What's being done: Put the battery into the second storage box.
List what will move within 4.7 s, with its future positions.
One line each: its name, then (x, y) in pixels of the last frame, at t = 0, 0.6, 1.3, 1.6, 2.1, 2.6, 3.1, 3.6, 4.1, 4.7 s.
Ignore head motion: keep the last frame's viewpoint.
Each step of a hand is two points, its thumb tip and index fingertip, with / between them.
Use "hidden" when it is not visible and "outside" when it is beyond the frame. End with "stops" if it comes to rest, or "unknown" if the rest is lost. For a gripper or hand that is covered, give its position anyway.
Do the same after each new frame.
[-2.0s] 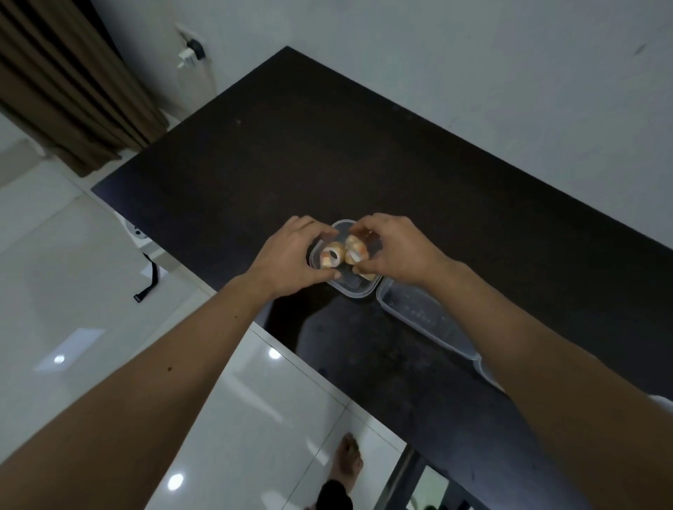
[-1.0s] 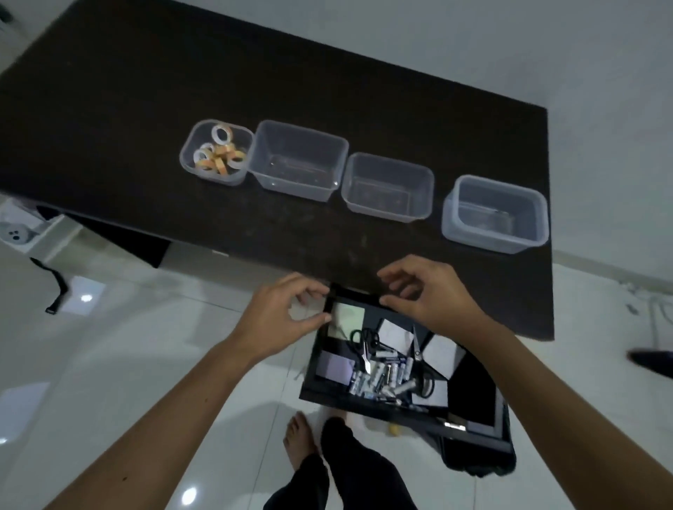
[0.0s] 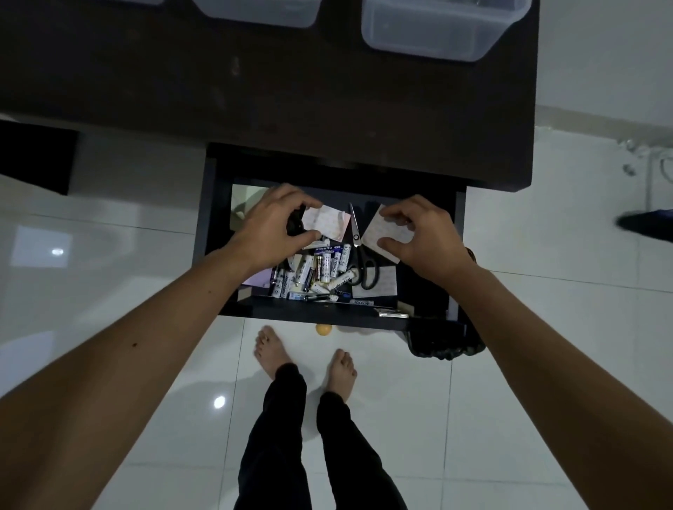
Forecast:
bunch of assorted batteries: hidden hidden hidden (298, 270) (297, 235) hidden hidden hidden hidden (320, 245)
bunch of assorted batteries: hidden (342, 280) (343, 269) (357, 245) (346, 256) (361, 235) (346, 252) (348, 250) (351, 242) (362, 239)
left hand: (316, 235)/(317, 207) (304, 270)/(313, 243) (307, 281)/(311, 261) (309, 280)/(301, 262) (299, 244)/(313, 228) (305, 237)/(315, 232) (316, 245)/(318, 227) (313, 238)/(307, 229) (317, 253)/(307, 241) (321, 252)/(324, 233)
right hand: (381, 243)/(383, 216) (346, 285)/(339, 270) (349, 279)/(347, 265) (352, 247)/(355, 240) (334, 279)/(334, 253) (355, 241)/(342, 240) (316, 277)/(327, 258) (332, 270)/(332, 254) (350, 253)/(353, 234) (343, 262)/(353, 241)

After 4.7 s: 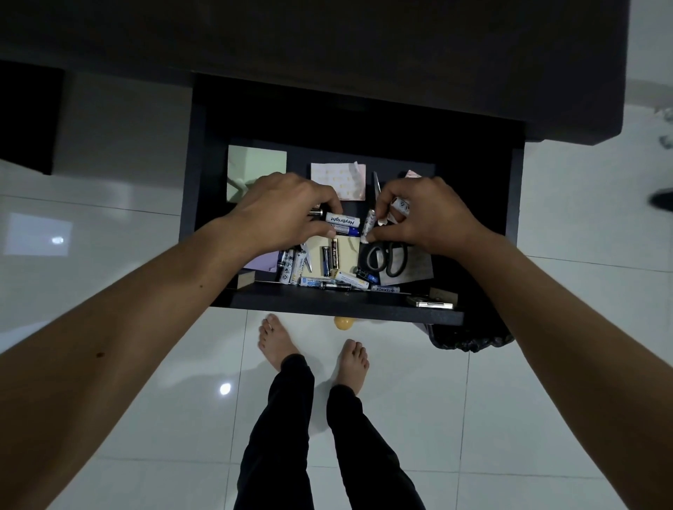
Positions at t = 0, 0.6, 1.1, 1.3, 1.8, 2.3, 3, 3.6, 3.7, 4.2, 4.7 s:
bunch of assorted batteries: (336, 220) (322, 194) (323, 201) (322, 195) (311, 196) (308, 212) (317, 236) (315, 203) (314, 201) (316, 190) (317, 206)
bunch of assorted batteries: (389, 211) (392, 214) (399, 210) (393, 213) (375, 218) (396, 221) (401, 214) (391, 238) (380, 249) (376, 259) (399, 239)
left hand: (338, 228)/(342, 205) (335, 201)/(332, 192) (333, 215)/(347, 185) (331, 199)/(353, 192) (339, 215)/(333, 197) (338, 244)/(329, 225) (326, 272)/(332, 249) (337, 217)/(334, 208) (334, 211)/(338, 206) (332, 193)/(334, 198) (338, 213)/(354, 204)
right hand: (366, 240)/(378, 214) (366, 241)/(376, 221) (378, 217)/(375, 212) (359, 224)/(360, 217) (346, 242)/(349, 225) (380, 215)/(362, 203) (369, 225)/(375, 219) (358, 263)/(360, 258) (355, 278)/(347, 265) (357, 287)/(351, 280) (385, 234)/(357, 224)

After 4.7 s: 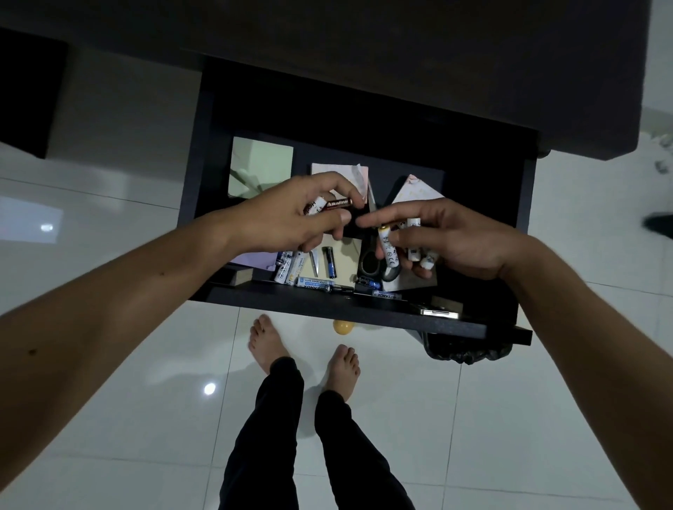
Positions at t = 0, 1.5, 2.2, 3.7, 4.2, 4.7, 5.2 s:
bunch of assorted batteries: (324, 205) (327, 219) (331, 206) (318, 241) (320, 224) (302, 218) (295, 238)
bunch of assorted batteries: (407, 244) (379, 266) (402, 255) (397, 244) (388, 245) (352, 267) (363, 256)
left hand: (345, 214)/(361, 206) (344, 231)/(352, 227) (344, 212)/(373, 197) (332, 264)/(337, 247) (342, 245)/(342, 233) (327, 231)/(328, 227) (316, 250)/(332, 247)
right hand: (392, 238)/(365, 227) (360, 283)/(354, 275) (379, 251)/(363, 247) (365, 272)/(362, 260) (356, 269)/(355, 264) (339, 290)/(334, 283) (355, 278)/(343, 270)

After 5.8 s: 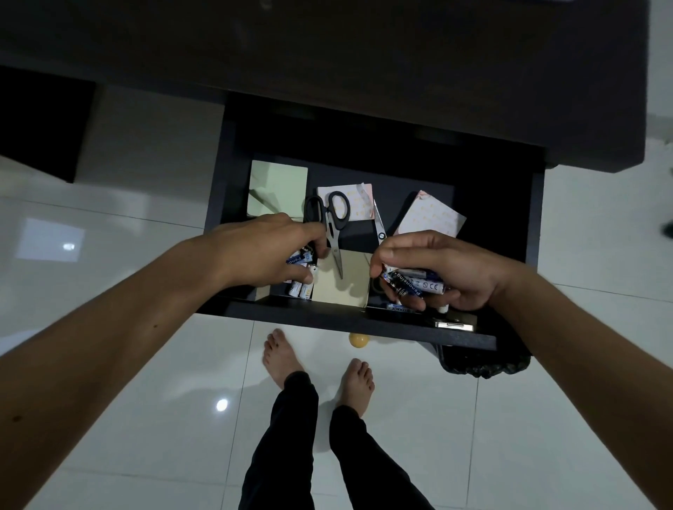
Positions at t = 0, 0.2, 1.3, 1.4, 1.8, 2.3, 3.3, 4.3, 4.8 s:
bunch of assorted batteries: (302, 258) (302, 259) (259, 213) (241, 202) (229, 201) (230, 203) (257, 221) (302, 255) (308, 260)
bunch of assorted batteries: (412, 283) (413, 278) (347, 254) (335, 255) (332, 254) (326, 261) (346, 237) (400, 266) (405, 269)
left hand: (315, 281)/(322, 258) (314, 286)/(318, 265) (282, 227)/(294, 209) (263, 213)/(278, 198) (252, 210)/(268, 191) (254, 211)/(269, 194) (271, 235)/(280, 238) (302, 260)/(313, 239) (311, 269)/(307, 257)
right hand: (381, 260)/(371, 276) (383, 289)/(378, 285) (317, 270)/(311, 261) (311, 270)/(305, 257) (315, 264)/(305, 249) (311, 277)/(306, 261) (333, 247)/(338, 256) (371, 250)/(380, 261) (365, 243)/(352, 255)

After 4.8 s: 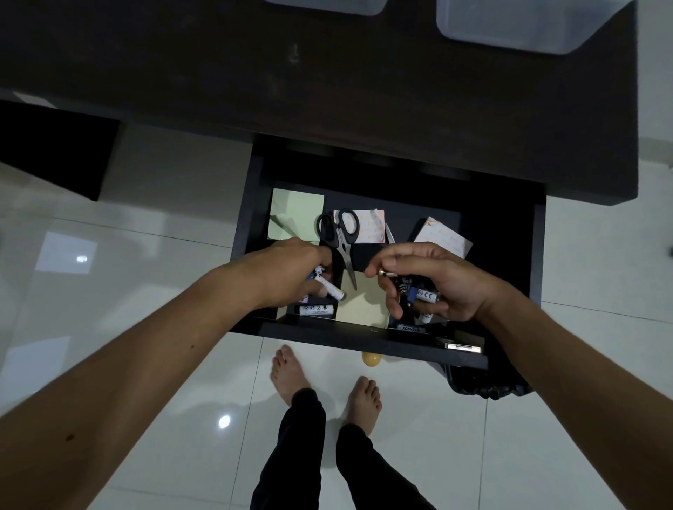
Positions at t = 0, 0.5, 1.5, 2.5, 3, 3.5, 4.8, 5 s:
bunch of assorted batteries: (323, 281) (284, 234) (263, 237) (387, 295) (390, 308) (389, 307) (389, 296) (367, 272)
bunch of assorted batteries: (415, 292) (379, 278) (356, 293) (487, 282) (484, 284) (482, 284) (472, 285) (454, 261)
left hand: (325, 290)/(322, 278) (299, 249)/(310, 236) (285, 253)/(293, 238) (414, 323)/(408, 320) (406, 326)/(417, 325) (405, 325)/(419, 317) (410, 316)/(411, 313) (390, 290)/(392, 284)
right hand: (378, 267)/(365, 278) (344, 290)/(352, 296) (327, 318)/(335, 315) (472, 267)/(447, 265) (471, 267)/(448, 263) (469, 267)/(444, 265) (445, 275)/(426, 269) (428, 254)/(411, 249)

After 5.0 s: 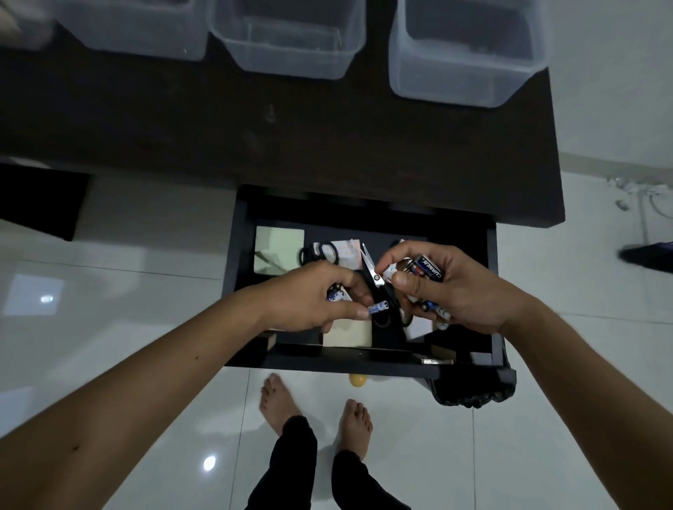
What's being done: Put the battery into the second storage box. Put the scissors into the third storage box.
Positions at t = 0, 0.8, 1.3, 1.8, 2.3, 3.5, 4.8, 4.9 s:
bunch of assorted batteries: (345, 297) (91, 148) outside outside (117, 17) stops
bunch of assorted batteries: (421, 282) (285, 131) outside outside (170, 28) stops
black-handled scissors: (320, 259) (320, 259) (320, 259) (320, 259) (320, 259) (320, 259) (329, 273) (328, 271)
left hand: (367, 312)/(368, 306) (76, 120)/(86, 128) outside outside outside (261, 159)/(265, 137) (329, 289)/(326, 253) (329, 282)/(331, 261)
right hand: (396, 279)/(381, 275) (168, 60)/(159, 68) outside outside outside (337, 162)/(337, 146) (374, 310)/(379, 298) (372, 306)/(380, 301)

